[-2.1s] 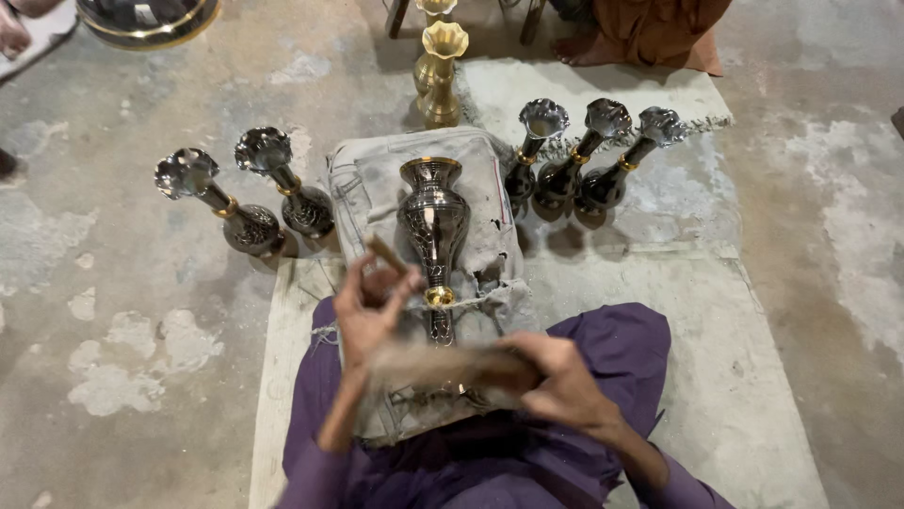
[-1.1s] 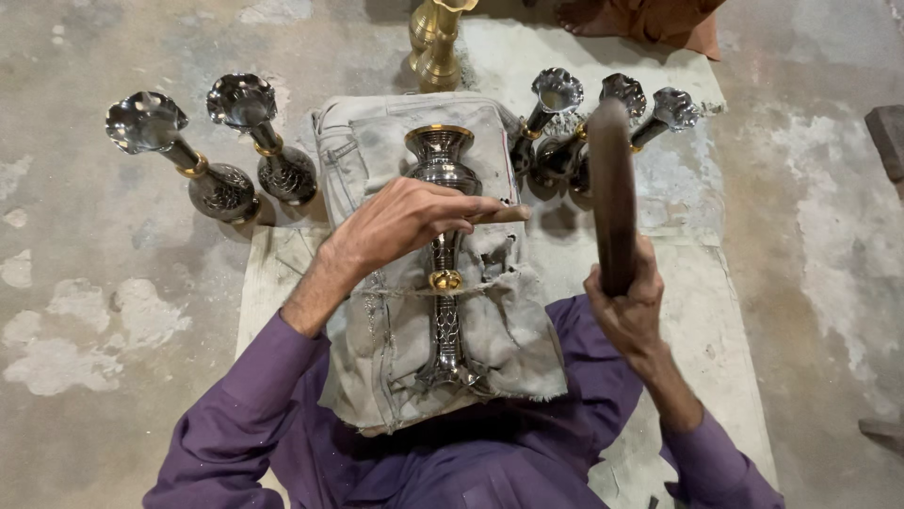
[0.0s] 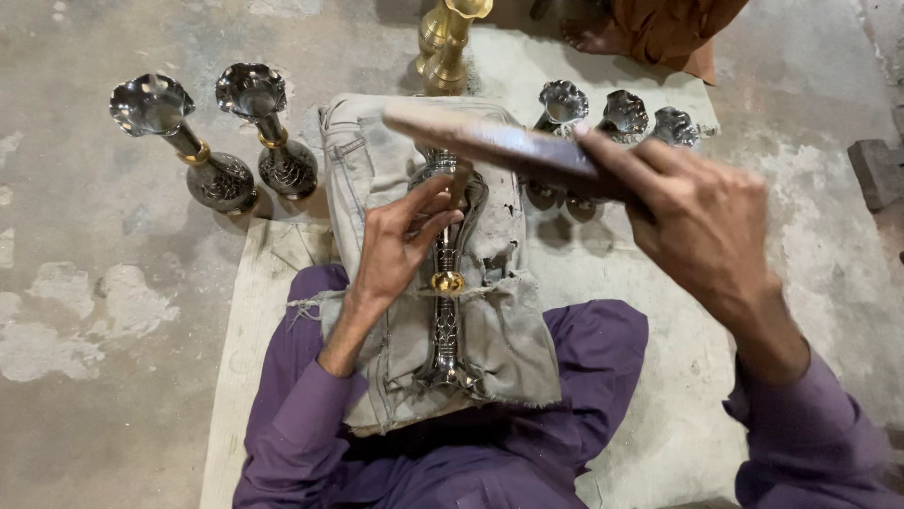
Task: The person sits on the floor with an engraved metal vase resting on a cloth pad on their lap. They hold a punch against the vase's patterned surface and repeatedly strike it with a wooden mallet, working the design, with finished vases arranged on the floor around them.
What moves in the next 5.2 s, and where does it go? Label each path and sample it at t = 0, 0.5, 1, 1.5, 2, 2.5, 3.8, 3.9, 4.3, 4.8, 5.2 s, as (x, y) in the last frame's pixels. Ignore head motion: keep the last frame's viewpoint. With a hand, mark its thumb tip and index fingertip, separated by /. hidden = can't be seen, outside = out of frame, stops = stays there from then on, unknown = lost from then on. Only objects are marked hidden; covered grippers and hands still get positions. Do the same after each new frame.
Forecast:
wooden mallet: (530, 156) (515, 149) (473, 107) (439, 136) (510, 118) (563, 160) (552, 192) (645, 195) (546, 278) (428, 402) (499, 323)
slim engraving punch: (456, 188) (427, 187) (419, 204) (430, 198) (458, 188) (486, 191) (500, 214) (499, 215) (404, 221) (423, 299) (423, 229)
left hand: (452, 215)/(453, 172) (448, 211)/(430, 178) (444, 215)/(413, 188) (450, 217)/(423, 182) (459, 215)/(449, 173) (474, 219)/(483, 177) (478, 238)/(502, 201) (476, 240)/(498, 203) (426, 234)/(408, 212) (451, 320)/(429, 291) (442, 257)/(417, 218)
right hand: (622, 185)/(595, 136) (616, 182)/(574, 122) (589, 150)/(556, 85) (551, 166)/(518, 104) (588, 185)/(582, 124) (597, 216)/(608, 171) (589, 251)/(597, 217) (594, 254)/(606, 220) (529, 352)/(532, 320) (505, 404)/(497, 366) (533, 371)/(532, 333)

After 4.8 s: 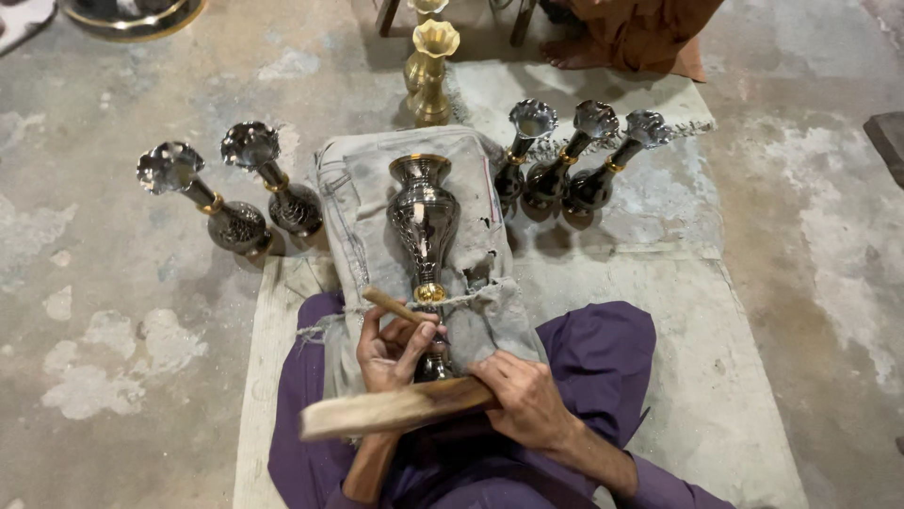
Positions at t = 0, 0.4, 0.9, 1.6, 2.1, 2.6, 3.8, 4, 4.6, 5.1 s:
wooden mallet: (410, 406) (470, 326) (571, 238) (587, 242) (545, 226) (597, 181) (512, 192) (492, 211) (529, 203) (591, 172)
slim engraving punch: (400, 310) (390, 245) (490, 212) (508, 231) (498, 216) (468, 208) (441, 226) (437, 236) (457, 217) (477, 212)
left hand: (427, 327)/(406, 303) (410, 269)/(385, 236) (477, 233)/(495, 198) (482, 231)/(513, 217) (480, 232)/(499, 205) (459, 228)/(465, 194) (450, 235)/(434, 214) (453, 236)/(441, 224) (465, 231)/(462, 203) (471, 229)/(472, 200)
right hand: (486, 404)/(471, 366) (507, 369)/(500, 332) (523, 312)/(535, 299) (550, 279)/(564, 255) (553, 276)/(570, 243) (576, 242)/(603, 196) (583, 225)/(584, 192) (578, 225)/(575, 190) (578, 221)/(576, 183) (590, 224)/(595, 192)

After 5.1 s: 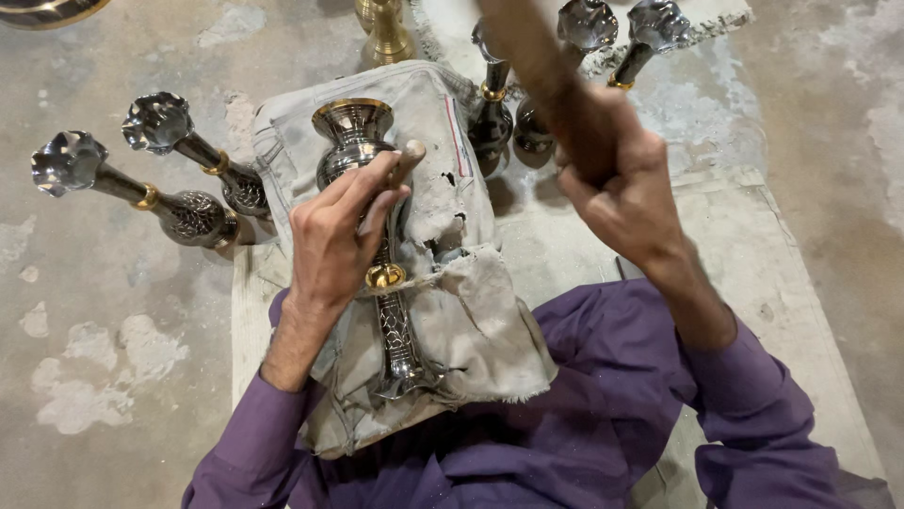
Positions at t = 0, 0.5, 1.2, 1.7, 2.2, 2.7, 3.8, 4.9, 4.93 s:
wooden mallet: (551, 82) (561, 87) (571, 109) (575, 120) (564, 146) (542, 194) (564, 253) (551, 168) (577, 166)
slim engraving punch: (403, 165) (422, 160) (436, 159) (439, 162) (447, 175) (346, 182) (290, 183) (428, 186) (428, 185)
left hand: (400, 190)/(390, 150) (410, 192)/(417, 141) (415, 192)/(429, 144) (418, 193)/(431, 150) (410, 195)/(441, 154) (364, 205)/(347, 152) (321, 217)/(292, 171) (400, 203)/(433, 172) (399, 203)/(432, 170)
right hand: (561, 161)/(559, 111) (536, 168)/(546, 140) (536, 200)/(538, 158) (530, 208)/(538, 173) (531, 234)/(540, 200) (517, 278)/(529, 242) (490, 333)/(499, 304) (518, 245)/(536, 236) (518, 244)/(535, 233)

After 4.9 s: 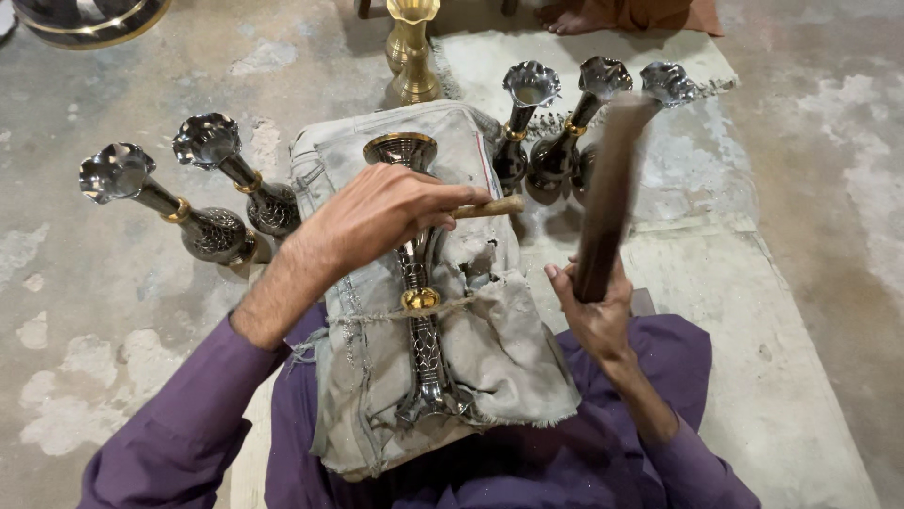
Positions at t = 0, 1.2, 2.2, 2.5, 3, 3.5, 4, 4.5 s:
wooden mallet: (610, 201) (500, 162) (425, 149) (393, 165) (428, 140) (521, 94) (576, 92) (613, 95)
slim engraving punch: (483, 209) (421, 189) (382, 206) (383, 216) (400, 193) (432, 181) (447, 183) (460, 184)
left hand: (456, 224)/(487, 196) (417, 210)/(409, 163) (406, 214)/(368, 187) (406, 217)/(372, 204) (410, 210)/(387, 181) (432, 207)/(423, 165) (441, 212)/(436, 167) (445, 214)/(450, 169)
right hand: (552, 270)/(568, 261) (603, 189)/(578, 128) (541, 179)/(502, 95) (526, 163)/(488, 96) (532, 157)/(521, 95) (566, 165)/(574, 117) (573, 174)/(579, 133) (573, 197)/(573, 157)

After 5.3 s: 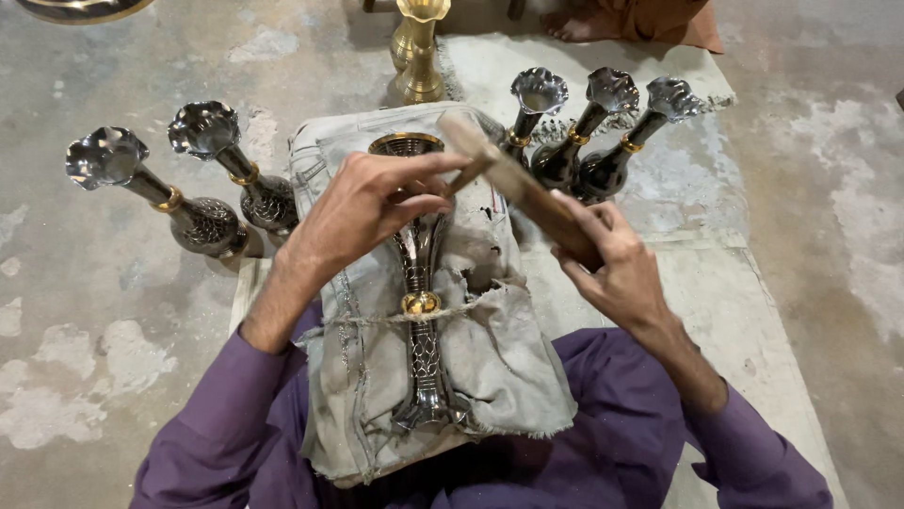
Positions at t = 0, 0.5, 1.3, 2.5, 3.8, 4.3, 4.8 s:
wooden mallet: (523, 191) (558, 188) (463, 105) (462, 141) (497, 143) (515, 141) (519, 143)
slim engraving punch: (468, 175) (476, 199) (404, 178) (365, 209) (401, 196) (416, 182) (430, 181)
left hand: (443, 207)/(465, 163) (446, 215)/(480, 183) (406, 208)/(390, 164) (398, 215)/(357, 196) (419, 208)/(389, 170) (423, 204)/(404, 164) (434, 209)/(423, 164)
right hand: (557, 253)/(560, 192) (600, 231)/(619, 178) (578, 135)/(557, 77) (518, 144)/(445, 98) (534, 144)/(497, 83) (550, 158)/(536, 92) (556, 180)/(553, 106)

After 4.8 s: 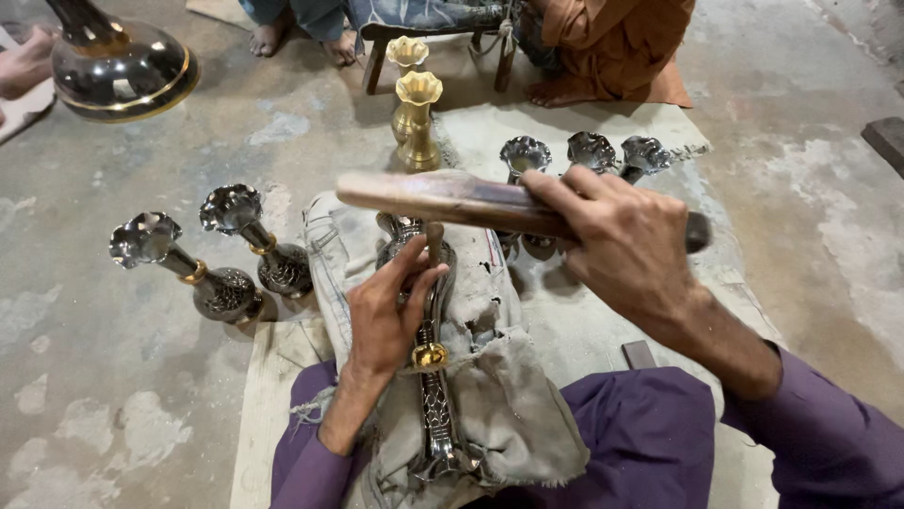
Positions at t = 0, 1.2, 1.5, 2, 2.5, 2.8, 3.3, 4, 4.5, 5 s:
wooden mallet: (508, 208) (616, 226) (590, 251) (541, 268) (559, 284) (526, 271) (556, 293) (545, 298) (556, 276) (584, 261)
slim engraving punch: (434, 245) (474, 251) (472, 255) (474, 267) (485, 275) (488, 265) (489, 280) (480, 282) (480, 274) (463, 254)
left hand: (438, 268)/(426, 230) (449, 279)/(475, 242) (447, 278)/(472, 243) (447, 280)/(473, 251) (451, 283)/(480, 272) (456, 271)/(486, 254) (452, 265)/(494, 261) (441, 270)/(488, 262) (437, 269)/(483, 259) (433, 263)/(463, 243)
right hand: (544, 237)/(534, 176) (568, 308)/(589, 286) (564, 306)/(584, 290) (560, 316)/(574, 303) (554, 319)/(574, 311) (540, 326)/(553, 303) (549, 322)/(568, 311) (551, 321)/(569, 312) (557, 315)/(576, 307) (572, 306)/(591, 292)

